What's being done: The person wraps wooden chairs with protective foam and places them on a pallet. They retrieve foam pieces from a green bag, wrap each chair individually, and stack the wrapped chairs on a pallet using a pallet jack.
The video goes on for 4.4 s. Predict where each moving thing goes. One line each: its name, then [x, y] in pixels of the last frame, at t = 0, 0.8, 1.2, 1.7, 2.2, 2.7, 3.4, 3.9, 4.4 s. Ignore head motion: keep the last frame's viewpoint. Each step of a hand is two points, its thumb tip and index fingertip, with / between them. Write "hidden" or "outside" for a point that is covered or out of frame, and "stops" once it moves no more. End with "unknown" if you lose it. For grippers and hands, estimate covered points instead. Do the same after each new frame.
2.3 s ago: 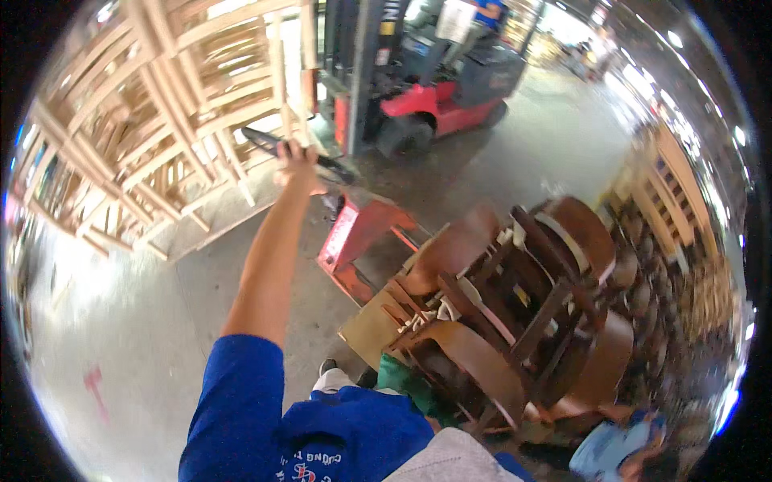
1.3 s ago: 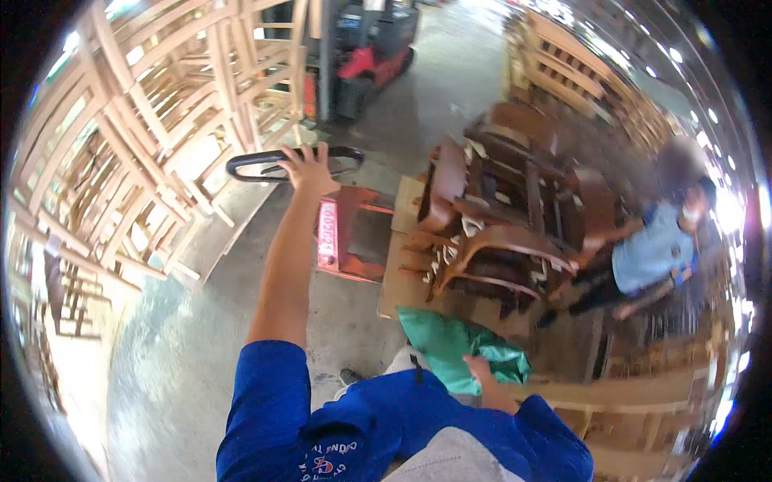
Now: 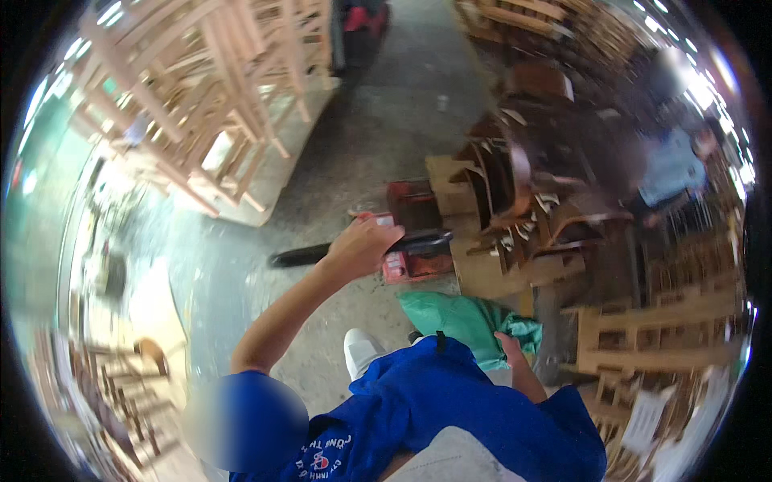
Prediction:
red pallet jack: [404, 235] [309, 219] [292, 229] [269, 225] [276, 244] [291, 249] [285, 250] [222, 175] [222, 175]
green woven bag: [468, 325] [319, 357] [239, 384] [176, 366] [186, 371] [234, 393] [373, 374] [425, 359] [448, 323]
left hand: [385, 252]/[393, 242] [192, 238]/[198, 233] [189, 223]/[195, 221] [171, 203]/[174, 204] [150, 200]/[152, 200] [125, 200]/[137, 198] [137, 181]/[149, 179] [378, 363]/[382, 355] [398, 305]/[400, 299]
right hand: [497, 334]/[500, 336] [303, 366]/[304, 375] [203, 396]/[208, 398] [169, 381]/[173, 383] [178, 378]/[180, 376] [216, 396]/[213, 397] [348, 410]/[353, 409] [326, 410]/[335, 400] [450, 326]/[465, 308]

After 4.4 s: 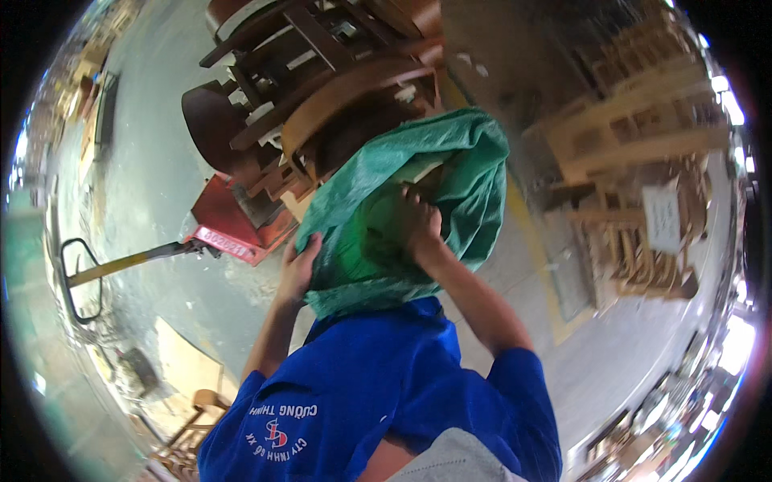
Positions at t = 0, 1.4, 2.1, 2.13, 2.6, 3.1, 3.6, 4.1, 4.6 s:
green woven bag: [404, 211] [420, 147] stops
dark wooden chair frame: [320, 42] [346, 31] [351, 29] [352, 29] [354, 27] [350, 37] [359, 47] stops
left hand: [314, 233]/[318, 224] [417, 36]/[406, 28] [418, 34]/[408, 29] [419, 34]/[409, 28] [415, 37]/[408, 32] outside outside outside outside
right hand: [399, 216]/[405, 189] [444, 46]/[440, 46] [439, 45]/[436, 44] [438, 45]/[435, 44] [445, 42]/[444, 45] [353, 0]/[354, 1] outside outside outside

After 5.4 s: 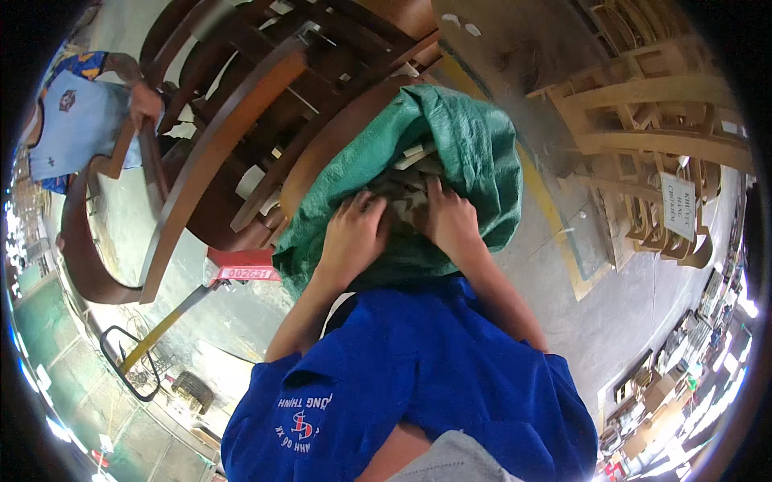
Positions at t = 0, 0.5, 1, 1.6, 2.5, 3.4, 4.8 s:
green woven bag: [404, 187] [397, 194] [402, 201] [395, 207] stops
dark wooden chair frame: [163, 175] [163, 175] [163, 175] [163, 175] [163, 175] [231, 98] [240, 89]
bunch of white foam pieces: hidden [403, 223] [466, 181] [393, 191] [300, 102] [366, 44] [349, 51]
white foam piece: hidden hidden hidden hidden [323, 99] [404, 54] [385, 57]
left hand: [386, 224]/[383, 204] [380, 241]/[374, 202] [385, 238]/[377, 217] [370, 231]/[365, 193] [290, 100]/[311, 81] [375, 60]/[364, 41] [366, 60]/[351, 39]
right hand: [416, 217]/[429, 187] [419, 234]/[418, 217] [483, 204]/[487, 186] [426, 170]/[401, 144] [345, 93]/[332, 80] [415, 48]/[415, 50] [392, 49]/[394, 53]

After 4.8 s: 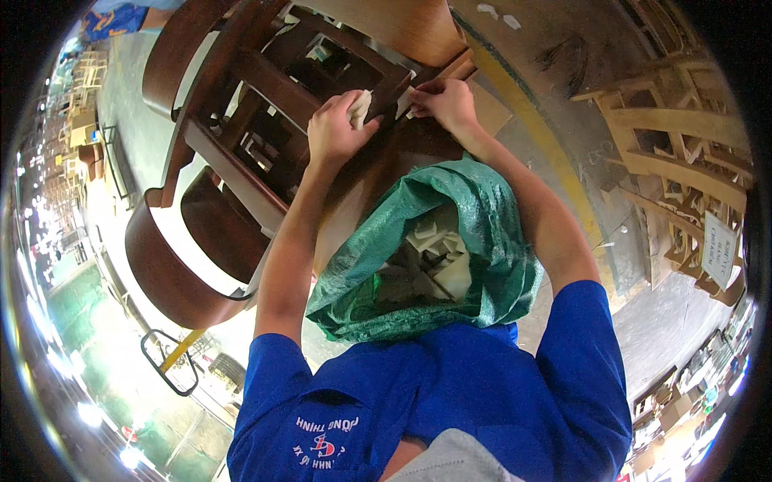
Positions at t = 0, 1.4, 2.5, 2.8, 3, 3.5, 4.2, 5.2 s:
dark wooden chair frame: [241, 175] [201, 201] [248, 182] [246, 181] [247, 182] [245, 196] [220, 273] [208, 246]
bunch of white foam pieces: [359, 108] [279, 135] [213, 64] [208, 76] [208, 77] [216, 164] [261, 311] [257, 324]
white foam piece: hidden hidden [290, 16] [280, 19] [270, 21] [264, 26] hidden [234, 67]
white foam piece: hidden hidden hidden hidden hidden hidden [243, 245] [264, 268]
left hand: [380, 120]/[361, 92] [277, 143]/[268, 108] [220, 61]/[207, 72] [217, 62]/[204, 71] [217, 64]/[203, 70] [213, 63]/[207, 61] [259, 311]/[261, 304] [250, 312]/[249, 311]
right hand: [414, 93]/[418, 95] [308, 114]/[299, 89] [287, 25]/[299, 15] [274, 19]/[287, 12] [267, 19]/[274, 16] [258, 35]/[266, 35] [246, 266]/[241, 259] [267, 275]/[264, 266]

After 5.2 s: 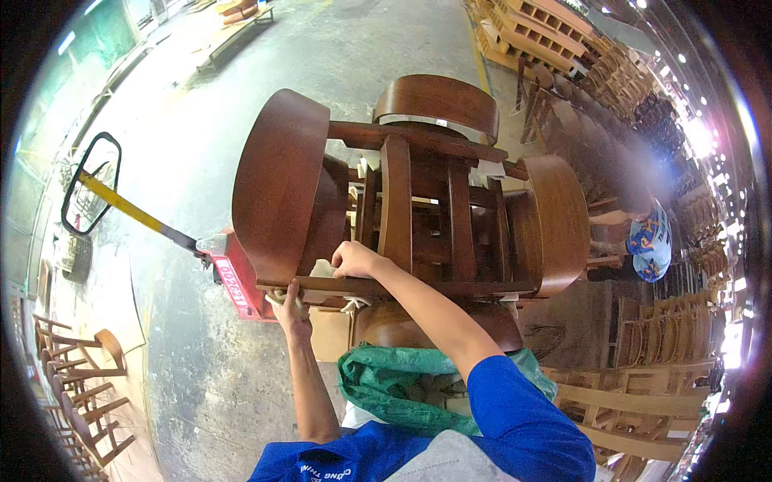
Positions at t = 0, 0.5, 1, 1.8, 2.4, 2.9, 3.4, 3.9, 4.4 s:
green woven bag: [422, 386] [422, 386] [422, 386] [422, 386] [422, 386] [422, 386] [422, 386] [440, 375] [449, 371]
dark wooden chair frame: [362, 205] [358, 221] [350, 211] [348, 206] [340, 209] [344, 211] [344, 204] stops
bunch of white foam pieces: [277, 298] [278, 316] [281, 317] [236, 244] [205, 177] [209, 179] [349, 282] [358, 275] [348, 273]
white foam piece: [323, 269] [318, 291] [325, 267] stops
white foam piece: hidden hidden hidden [348, 157] [345, 143] [357, 141] hidden hidden hidden
left hand: [295, 283]/[281, 280] [292, 293]/[276, 293] [286, 311]/[274, 304] [241, 169]/[238, 182] [246, 168]/[235, 169] [247, 170]/[242, 172] [368, 280]/[369, 253] [383, 284]/[395, 256] [461, 367]/[468, 354]
right hand: [338, 277]/[336, 268] [333, 293]/[331, 285] [332, 263]/[333, 256] [350, 162]/[348, 165] [346, 145]/[345, 147] [351, 138]/[352, 142] [477, 302]/[463, 300] [471, 380]/[481, 365] [501, 365]/[506, 356]

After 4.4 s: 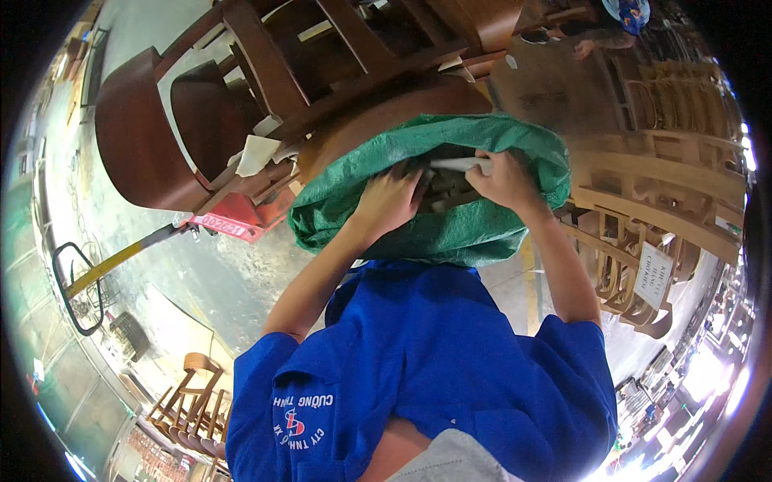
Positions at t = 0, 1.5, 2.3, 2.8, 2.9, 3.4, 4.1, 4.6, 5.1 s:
dark wooden chair frame: [241, 90] [241, 90] [241, 90] [236, 92] [232, 89] [238, 67] stops
white foam piece: hidden [225, 27] [189, 13] [202, 2] stops
bunch of white foam pieces: [461, 164] [498, 172] [488, 121] [452, 9] [430, 32] [438, 40] [446, 32] [364, 49] [368, 90]
left hand: [422, 190]/[424, 169] [205, 41]/[202, 41] [177, 27]/[172, 40] [135, 169]/[130, 180] [140, 170]/[132, 181] [138, 168]/[134, 176] [147, 154]/[136, 167] [326, 51]/[316, 31] [358, 63]/[376, 67]
right hand: [472, 169]/[477, 156] [539, 196]/[527, 172] [516, 125]/[508, 111] [469, 10]/[470, 10] [447, 26]/[450, 23] [445, 36]/[451, 33] [450, 31]/[462, 29] [389, 45]/[381, 43] [452, 45]/[449, 51]

